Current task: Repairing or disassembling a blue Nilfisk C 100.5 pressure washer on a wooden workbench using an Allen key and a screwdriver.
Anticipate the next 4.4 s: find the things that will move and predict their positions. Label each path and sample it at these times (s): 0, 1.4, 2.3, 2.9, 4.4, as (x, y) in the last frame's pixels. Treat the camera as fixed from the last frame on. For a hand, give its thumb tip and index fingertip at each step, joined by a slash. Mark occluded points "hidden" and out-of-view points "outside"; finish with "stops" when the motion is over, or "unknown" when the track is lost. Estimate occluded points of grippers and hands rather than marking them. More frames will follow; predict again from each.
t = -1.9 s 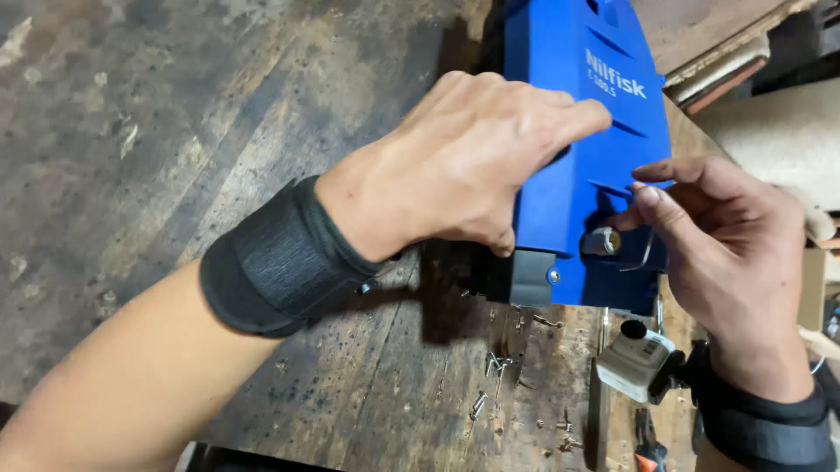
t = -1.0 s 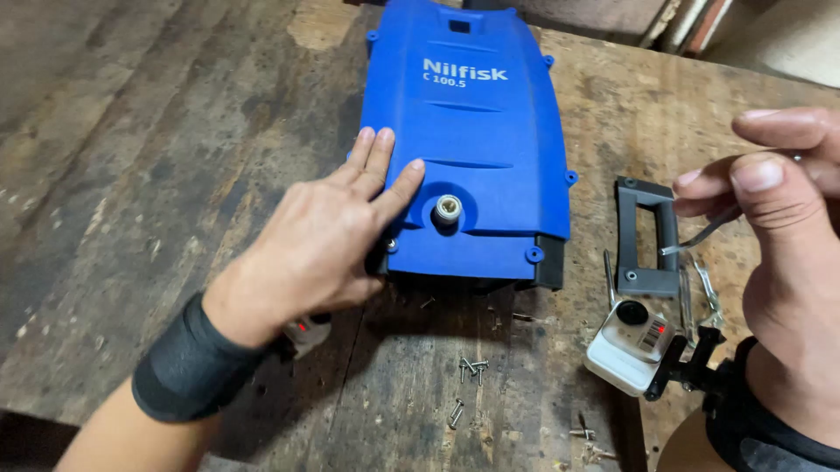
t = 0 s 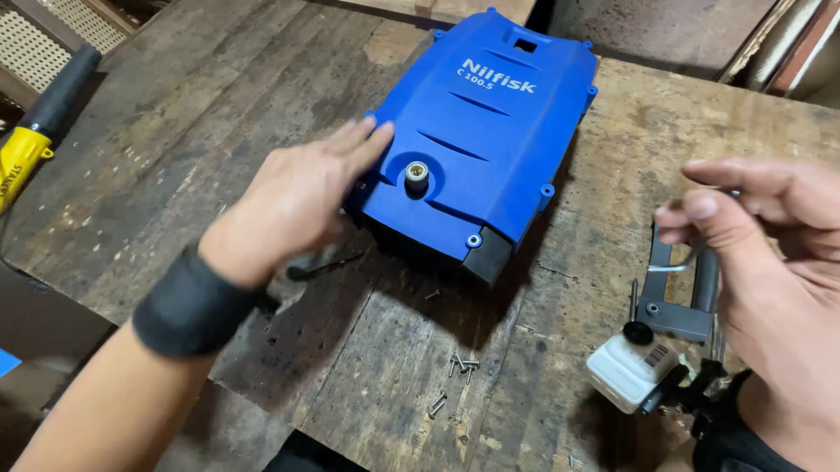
silver L-shaped Allen key: (692, 256) (709, 241) (691, 235) (673, 241) (496, 212)
left hand: (330, 219)/(388, 121) (459, 366)/(445, 365) (441, 235)/(456, 226) (463, 233)/(464, 243) (458, 243)/(474, 233)
right hand: (703, 189)/(705, 165) (720, 172)/(713, 148) (679, 179)/(696, 171) (663, 197)/(680, 177) (517, 203)/(527, 180)

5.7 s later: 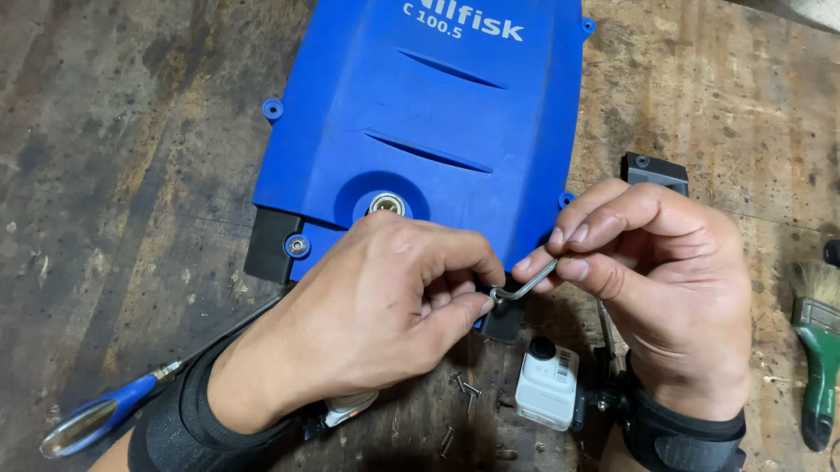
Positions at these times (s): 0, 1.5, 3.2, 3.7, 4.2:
silver L-shaped Allen key: (535, 279) (549, 336) (566, 272) (578, 304) (590, 336)
small silver screw: (495, 295) (517, 306) stops
left hand: (481, 299)/(488, 290) (488, 320)/(493, 303) (394, 244)/(405, 183) unknown
right hand: (569, 262)/(585, 252) (592, 430)/(577, 385) (571, 242)/(568, 208) (595, 300)/(586, 266) (626, 458)/(595, 394)

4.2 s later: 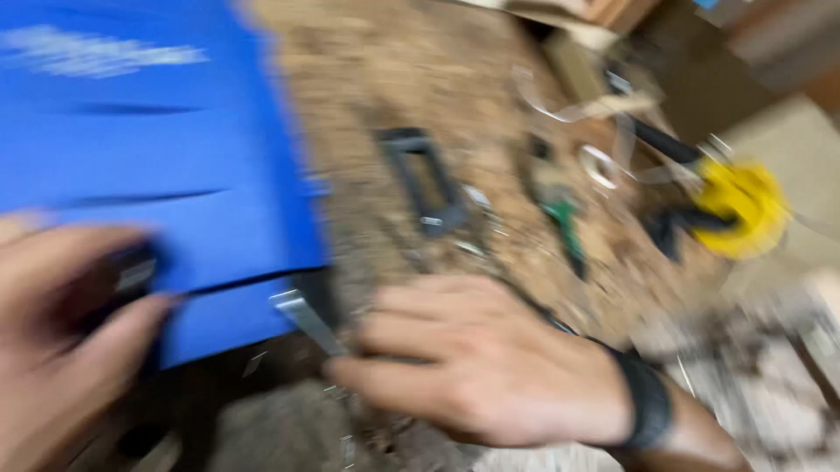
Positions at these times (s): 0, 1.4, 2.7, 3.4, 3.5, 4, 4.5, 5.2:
silver L-shaped Allen key: (312, 325) (391, 275) (181, 412) (189, 355) (239, 324) (326, 276) (303, 278) (305, 282)
left hand: (151, 308)/(123, 243) outside outside outside outside (190, 401)/(191, 349) (240, 357)/(213, 313) (239, 350)/(219, 323)
right hand: (382, 404)/(332, 371) (425, 276)/(408, 265) (152, 316)/(118, 296) (246, 353)/(210, 344) (284, 317)/(260, 310) (361, 240)/(348, 228) (333, 236)/(322, 228) (338, 244)/(326, 233)

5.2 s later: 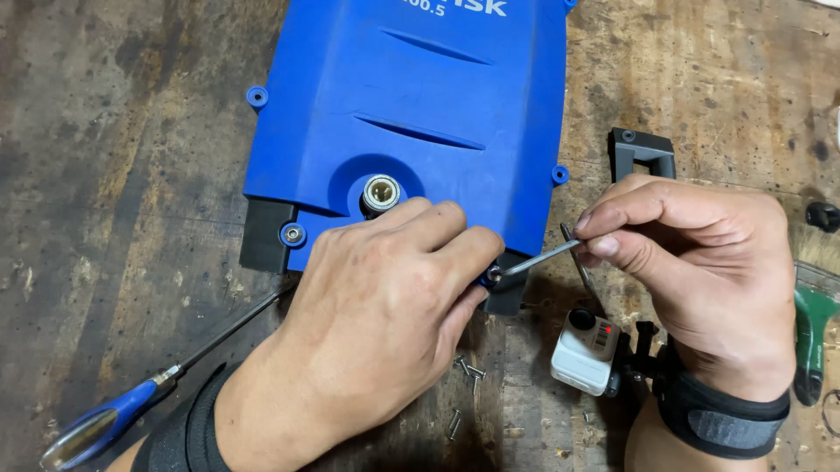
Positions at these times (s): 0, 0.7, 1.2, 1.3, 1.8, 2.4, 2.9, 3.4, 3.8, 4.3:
silver L-shaped Allen key: (541, 258) (546, 263) (537, 253) (544, 246) (544, 232) (558, 254) (537, 341) (506, 295) (480, 257) hidden
left hand: (482, 296)/(482, 264) (483, 290)/(506, 270) (476, 270)/(508, 249) (476, 277)/(530, 237) (494, 284)/(531, 254) (502, 288)/(525, 271) (479, 305)/(502, 294) (481, 334)/(503, 296) (480, 310)/(520, 265) (490, 314)/(503, 286)
right hand: (594, 237)/(591, 221) (589, 256)/(587, 231) (576, 239)/(574, 219) (576, 236)/(574, 218) (569, 219)/(564, 198) (607, 258)/(591, 233) (558, 396)/(540, 338) (467, 347)/(526, 247) (494, 262)/(529, 196) (489, 260)/(473, 204)

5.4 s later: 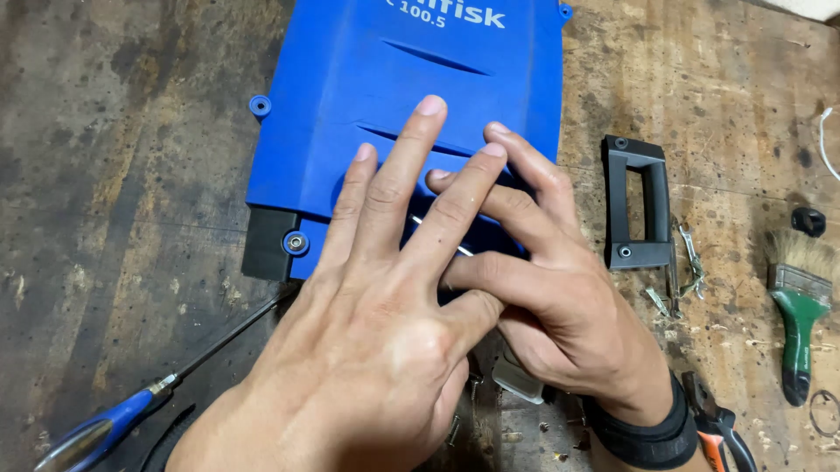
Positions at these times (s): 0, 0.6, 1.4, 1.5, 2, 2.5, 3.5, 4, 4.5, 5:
silver L-shaped Allen key: (462, 250) (480, 217) (515, 239) (520, 242) (538, 286) (514, 343) (459, 260) (463, 231) (513, 216) (535, 280)
left hand: (465, 340)/(467, 311) (460, 345)/(505, 271) (451, 339)/(517, 262) (450, 342)/(519, 263) (449, 361)/(519, 280) (501, 408)/(511, 301) (418, 238)/(396, 245) (437, 239)/(420, 248) (495, 287)/(498, 236) (470, 316)/(458, 223)
right hand: (466, 302)/(442, 269) (482, 309)/(476, 245) (517, 294)/(526, 205) (542, 286)/(546, 212) (593, 315)/(571, 277) (528, 384)/(514, 288) (528, 276)/(515, 235) (525, 273)/(509, 222) (547, 245)/(515, 173) (616, 315)/(585, 269)

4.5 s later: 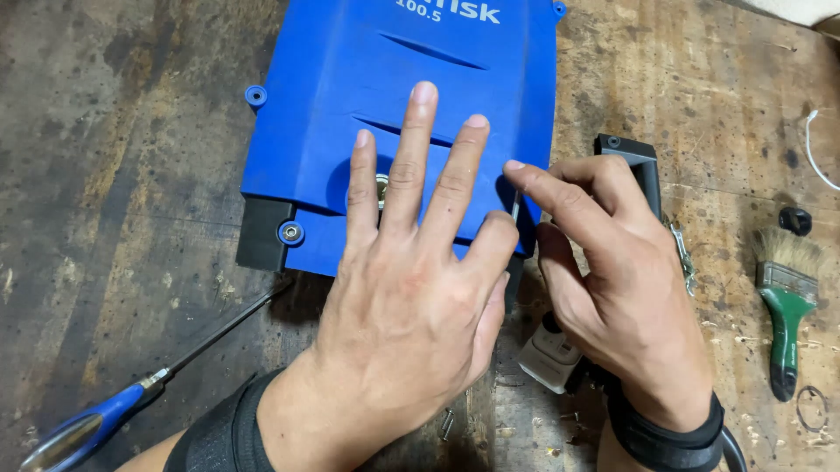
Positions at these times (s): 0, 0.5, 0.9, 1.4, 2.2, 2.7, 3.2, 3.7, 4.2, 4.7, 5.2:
silver L-shaped Allen key: (516, 207) (536, 273) (504, 340) (455, 295) (512, 216) (523, 292) (481, 299) (478, 246) (502, 262) (525, 277) hidden
left hand: (497, 278)/(500, 226) (472, 306)/(461, 213) (526, 401)/(531, 250) (445, 304)/(443, 239) (472, 310)/(497, 205) (518, 360)/(511, 226) (474, 324)/(469, 194) (469, 245)/(429, 257) (512, 284)/(503, 276) (481, 283)/(471, 223) (412, 287)/(410, 211)
right hand: (549, 237)/(518, 164) (616, 308)/(586, 261) (524, 375)/(541, 309) (506, 280)/(527, 206) (538, 257)/(522, 178) (575, 344)/(554, 285) (491, 367)/(522, 209) (482, 308)/(520, 196) (511, 290)/(533, 185) (558, 280)/(571, 259) (544, 279)/(541, 251)

